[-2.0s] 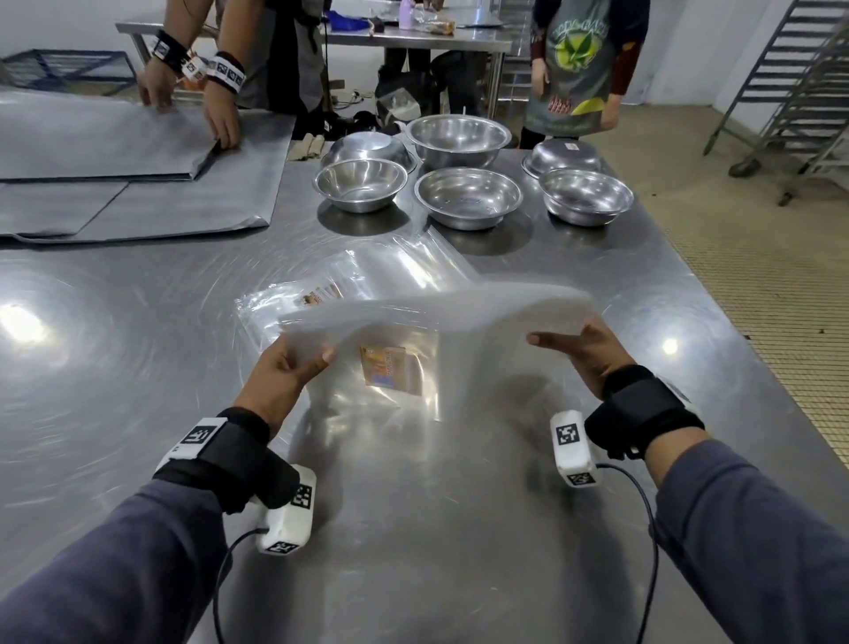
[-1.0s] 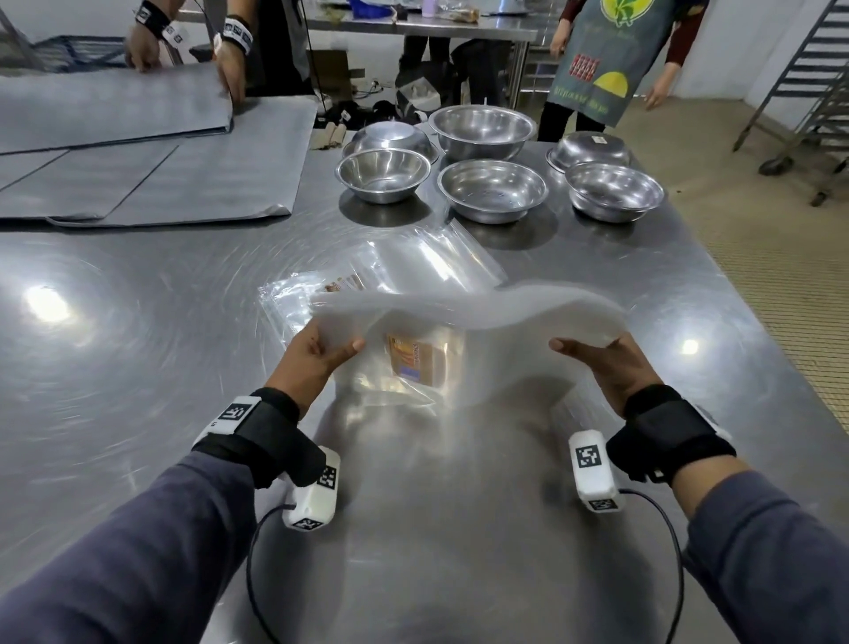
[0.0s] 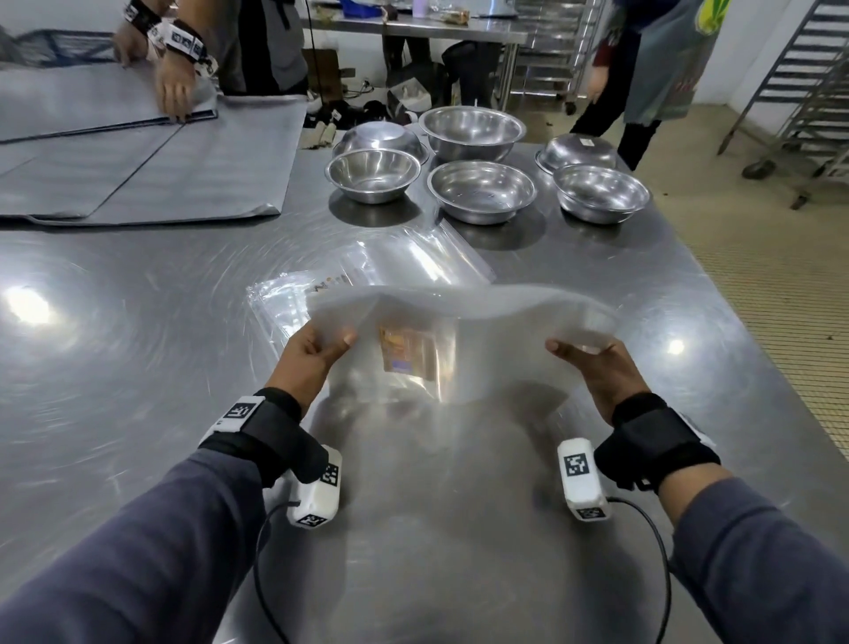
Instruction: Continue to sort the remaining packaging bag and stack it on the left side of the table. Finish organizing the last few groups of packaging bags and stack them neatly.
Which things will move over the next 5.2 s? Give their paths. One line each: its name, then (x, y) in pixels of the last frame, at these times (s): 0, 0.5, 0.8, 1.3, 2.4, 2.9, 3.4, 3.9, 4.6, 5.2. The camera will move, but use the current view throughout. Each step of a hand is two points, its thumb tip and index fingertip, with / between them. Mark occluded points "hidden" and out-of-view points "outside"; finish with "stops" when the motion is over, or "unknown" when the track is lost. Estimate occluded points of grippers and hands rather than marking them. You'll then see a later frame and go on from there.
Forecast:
stack of clear bags with orange labels: (460, 341) (459, 341) (461, 339) (458, 333) (519, 405) (653, 533) (778, 596) (774, 593) (784, 606) (778, 606)
left hand: (353, 333)/(353, 316) (360, 337)/(349, 306) (351, 329)/(353, 309) (346, 316)/(352, 299) (412, 375)/(413, 386) (517, 478)/(520, 488) (629, 531)/(613, 529) (650, 566)/(620, 546) (653, 569)/(612, 549) (662, 556)/(585, 514)
right hand: (547, 341)/(550, 334) (540, 346)/(543, 330) (548, 337)/(549, 329) (545, 331)/(547, 328) (614, 392)/(613, 383) (773, 542)/(772, 526) outside outside outside outside

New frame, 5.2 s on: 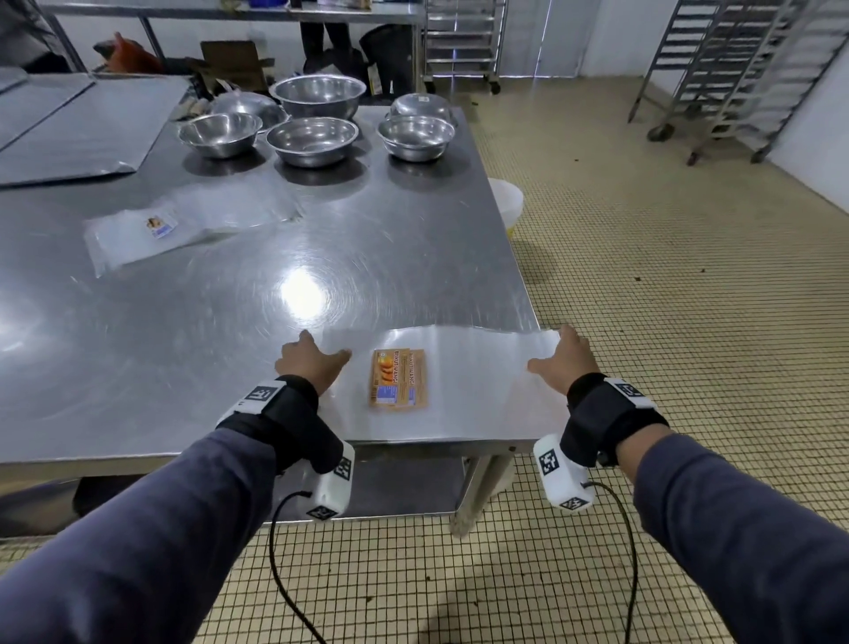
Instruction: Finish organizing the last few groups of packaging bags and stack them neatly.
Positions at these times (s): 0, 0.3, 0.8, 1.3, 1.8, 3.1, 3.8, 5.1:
stack of clear bags with orange labels: (438, 382) (462, 384) (465, 386) (470, 384) (471, 385) (432, 375) (445, 380) (444, 384)
left hand: (346, 351)/(308, 338) (433, 332)/(425, 315) (506, 319)/(507, 317) (512, 323)/(512, 330) (514, 325)/(513, 314) (350, 311)/(350, 302) (419, 403)/(416, 351) (386, 359)/(387, 320)
right hand: (529, 363)/(562, 328) (538, 357)/(553, 336) (535, 440)/(538, 420) (535, 435)/(537, 423) (538, 434)/(533, 413) (369, 426)/(373, 379) (425, 392)/(429, 355) (539, 378)/(546, 353)

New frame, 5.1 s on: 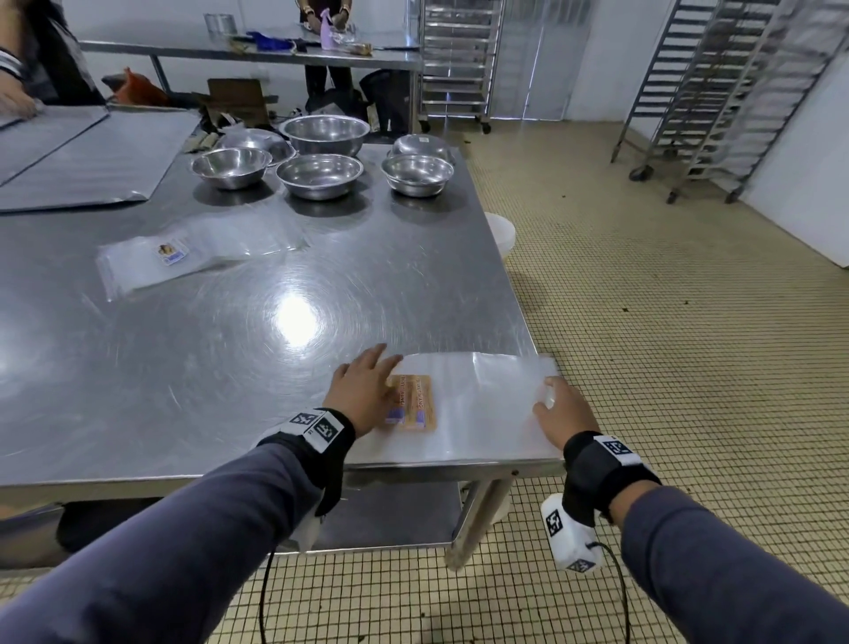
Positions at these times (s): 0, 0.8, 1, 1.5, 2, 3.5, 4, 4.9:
stack of clear bags with white and blue labels: (199, 247) (199, 247) (199, 247) (199, 247) (199, 247) (225, 254) (228, 261) (199, 271)
left hand: (395, 383)/(395, 345) (350, 388)/(336, 368) (353, 387)/(338, 371) (323, 360)/(307, 336) (181, 336)/(172, 316) (189, 227)/(189, 214) (192, 236)/(202, 220) (96, 259)/(80, 275)
right hand: (540, 403)/(546, 379) (542, 403)/(542, 383) (538, 397)/(548, 374) (444, 361)/(451, 336) (274, 324)/(288, 300) (220, 237)/(254, 252) (230, 246)/(250, 250) (204, 278)/(229, 279)

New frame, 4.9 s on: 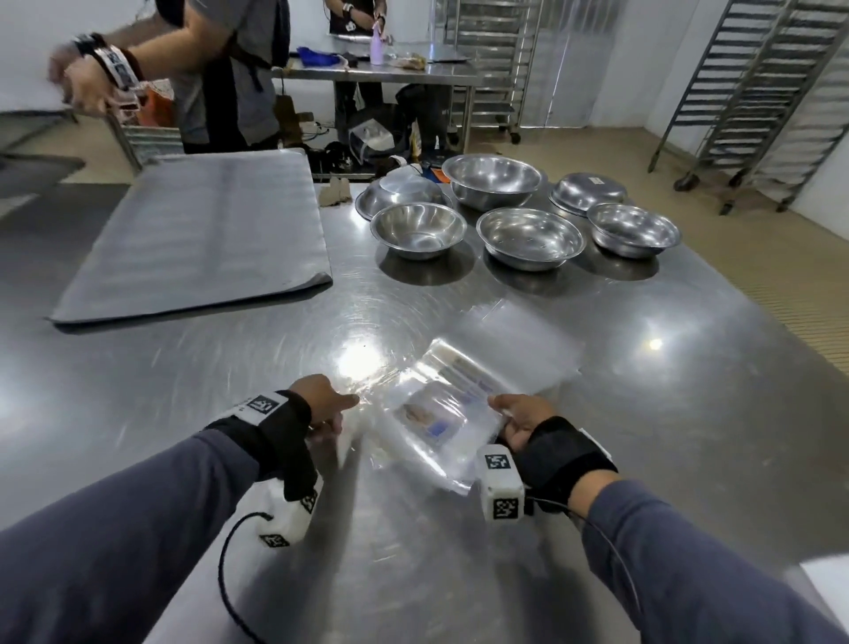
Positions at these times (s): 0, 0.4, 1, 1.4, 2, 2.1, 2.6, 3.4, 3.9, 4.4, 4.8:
stack of clear bags with white and blue labels: (464, 392) (478, 389) (478, 389) (469, 388) (452, 396) (449, 397) (424, 413) (397, 337) (391, 369) (397, 378) (386, 355)
left hand: (358, 397)/(338, 421) (382, 406)/(372, 446) (404, 434)/(396, 444) (408, 417)/(385, 441) (393, 422)/(378, 431) (391, 431)/(379, 437) (324, 428)/(298, 439) (284, 378)/(265, 353) (304, 398)/(278, 361) (300, 395)/(268, 358) (289, 377)/(242, 343)
right hand: (488, 407)/(501, 399) (506, 405)/(489, 408) (529, 385)/(550, 414) (521, 339)/(551, 304) (507, 360)/(531, 337) (504, 365)/(527, 337) (489, 381)/(507, 376) (484, 342)/(488, 318) (471, 351)/(480, 334) (478, 345)/(495, 306) (476, 332)/(489, 284)

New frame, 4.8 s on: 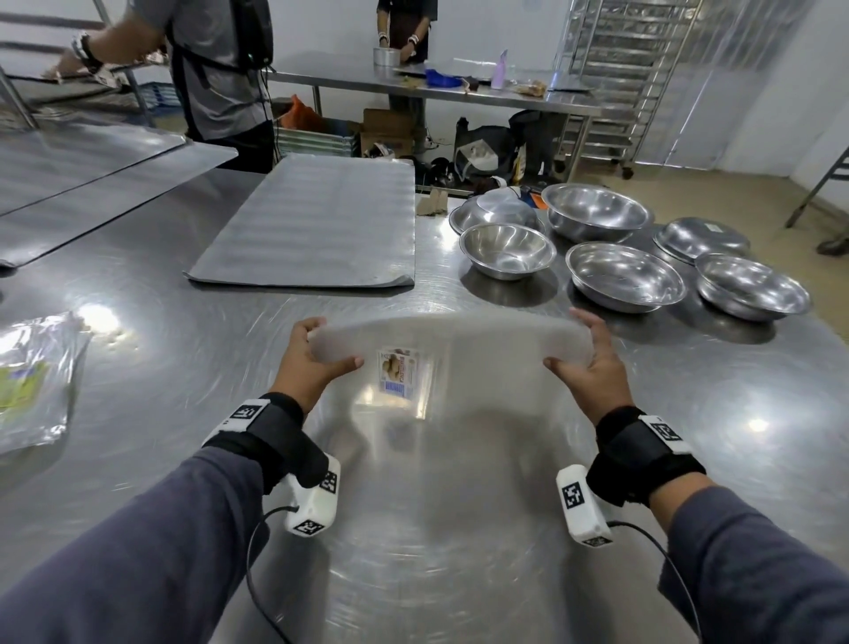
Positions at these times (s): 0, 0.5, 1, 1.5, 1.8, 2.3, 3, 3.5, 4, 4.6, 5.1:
stack of clear bags with white and blue labels: (451, 361) (455, 367) (452, 371) (447, 376) (458, 364) (440, 380) (446, 370) (440, 343) (411, 408) stops
left hand: (360, 361)/(329, 323) (361, 355)/(358, 342) (361, 371)/(347, 338) (370, 377)/(352, 340) (377, 379)/(363, 339) (358, 367)/(352, 349) (353, 364)/(353, 353) (352, 333)/(344, 330) (325, 394)/(314, 395) (312, 414)/(308, 406) (315, 417)/(307, 409)
right hand: (545, 359)/(568, 313) (546, 365)/(553, 348) (545, 361)/(594, 303) (404, 382)/(422, 290) (345, 395)/(339, 320) (531, 373)/(533, 340) (529, 384)/(533, 367) (531, 337)/(536, 317) (494, 366)/(513, 357) (500, 381)/(522, 398) (497, 372)/(516, 359)

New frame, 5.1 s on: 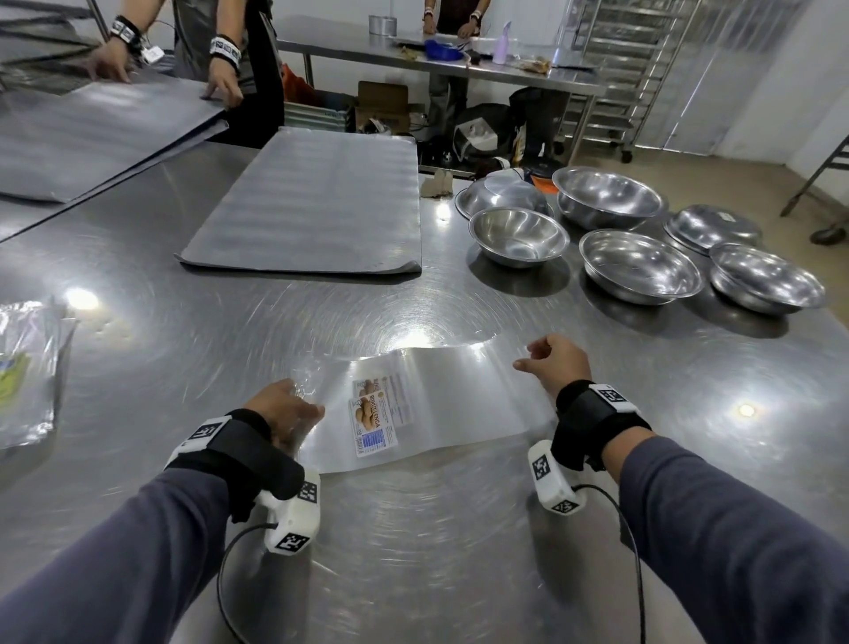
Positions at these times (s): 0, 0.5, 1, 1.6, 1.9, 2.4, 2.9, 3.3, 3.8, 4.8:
stack of clear bags with white and blue labels: (422, 401) (404, 403) (407, 402) (410, 397) (416, 404) (408, 396) (400, 403) (412, 371) (409, 371) (413, 359)
left hand: (323, 413)/(313, 403) (320, 415)/(317, 403) (324, 413)/(316, 402) (322, 407)/(312, 397) (322, 410)/(318, 403) (319, 413)/(317, 403) (318, 410)/(317, 402) (319, 368)/(317, 348) (316, 360)/(292, 317) (324, 365)/(317, 335)
right hand: (512, 367)/(532, 353) (494, 387)/(523, 370) (500, 374)/(506, 362) (503, 376)/(523, 355) (513, 396)/(551, 395) (493, 367)/(520, 349) (491, 384)/(512, 372) (505, 367)/(516, 357) (498, 351)/(519, 322) (493, 356)/(539, 298)

